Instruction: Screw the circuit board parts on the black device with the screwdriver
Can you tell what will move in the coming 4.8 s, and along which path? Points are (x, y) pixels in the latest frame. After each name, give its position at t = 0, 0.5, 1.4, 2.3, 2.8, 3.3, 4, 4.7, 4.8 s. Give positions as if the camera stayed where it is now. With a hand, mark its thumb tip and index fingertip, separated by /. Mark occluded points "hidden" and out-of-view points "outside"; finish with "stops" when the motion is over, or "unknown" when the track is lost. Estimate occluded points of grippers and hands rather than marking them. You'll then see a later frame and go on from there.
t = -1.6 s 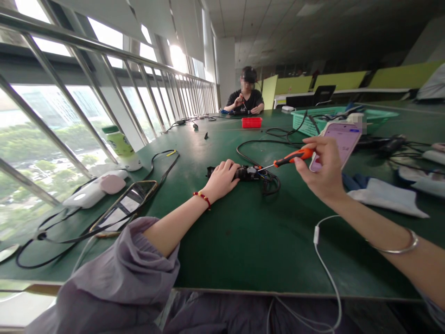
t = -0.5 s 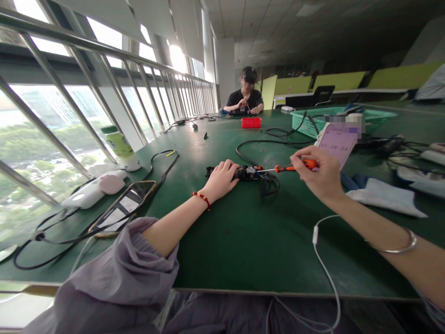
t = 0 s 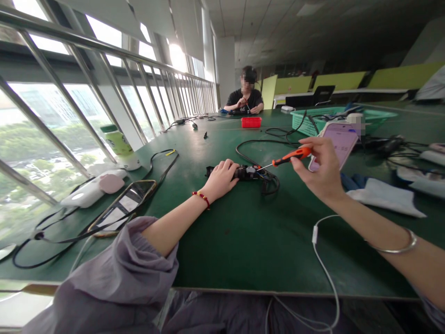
orange and black screwdriver: (284, 160) (286, 165) (288, 168) (288, 163) (289, 163) (289, 165) (289, 163) (291, 164) (288, 160)
right hand: (291, 161)/(298, 147) (291, 158)/(295, 155) (291, 158)/(294, 159) (294, 158)/(292, 152) (292, 157)/(297, 149) (290, 155)/(292, 157) (287, 158)/(293, 153) (288, 159)/(293, 156) (288, 160)/(296, 151)

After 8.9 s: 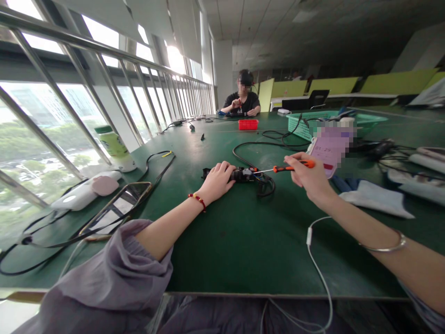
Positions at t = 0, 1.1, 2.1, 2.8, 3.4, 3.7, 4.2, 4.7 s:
right hand: (284, 157)/(288, 162) (284, 158)/(287, 163) (280, 161)/(287, 157) (291, 153)/(291, 154) (286, 160)/(288, 152) (294, 152)/(291, 158) (286, 160)/(294, 146) (290, 154)/(288, 159)

